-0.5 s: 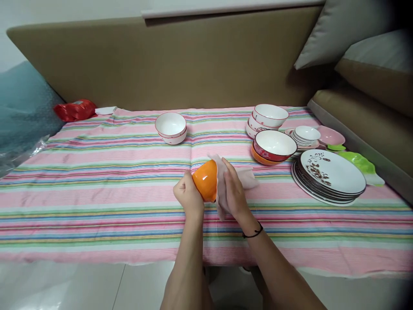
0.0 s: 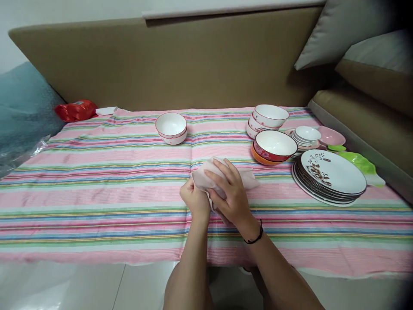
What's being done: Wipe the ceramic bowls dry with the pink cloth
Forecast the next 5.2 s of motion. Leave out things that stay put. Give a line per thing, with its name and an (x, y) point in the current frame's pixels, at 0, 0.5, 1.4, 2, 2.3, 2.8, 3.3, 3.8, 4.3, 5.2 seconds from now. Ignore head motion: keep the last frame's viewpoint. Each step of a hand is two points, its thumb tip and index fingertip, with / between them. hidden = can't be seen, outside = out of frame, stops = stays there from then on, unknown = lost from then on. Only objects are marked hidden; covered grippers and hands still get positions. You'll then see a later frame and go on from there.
orange ceramic bowl: (211, 181) (213, 182) (213, 181) (216, 182) (217, 181) (211, 181) (216, 181) (213, 178) (224, 186) (216, 179)
pale pink cloth: (209, 177) (227, 180) (229, 182) (235, 188) (237, 186) (222, 178) (232, 185) (232, 183) (238, 190) (235, 189)
left hand: (199, 175)/(197, 193) (192, 173)/(192, 192) (191, 173)/(191, 192) (193, 174)/(192, 193) (193, 172)/(193, 193) (201, 173)/(200, 191) (198, 174)/(199, 182) (193, 175)/(195, 182) (207, 172)/(200, 191) (196, 171)/(200, 175)
right hand: (211, 187)/(205, 173) (225, 175)/(219, 167) (232, 179)/(221, 166) (242, 168)/(229, 169) (242, 170)/(229, 175) (220, 184)/(218, 170) (237, 179)/(233, 178) (234, 188)/(228, 179) (245, 171)/(235, 166) (237, 171)/(232, 163)

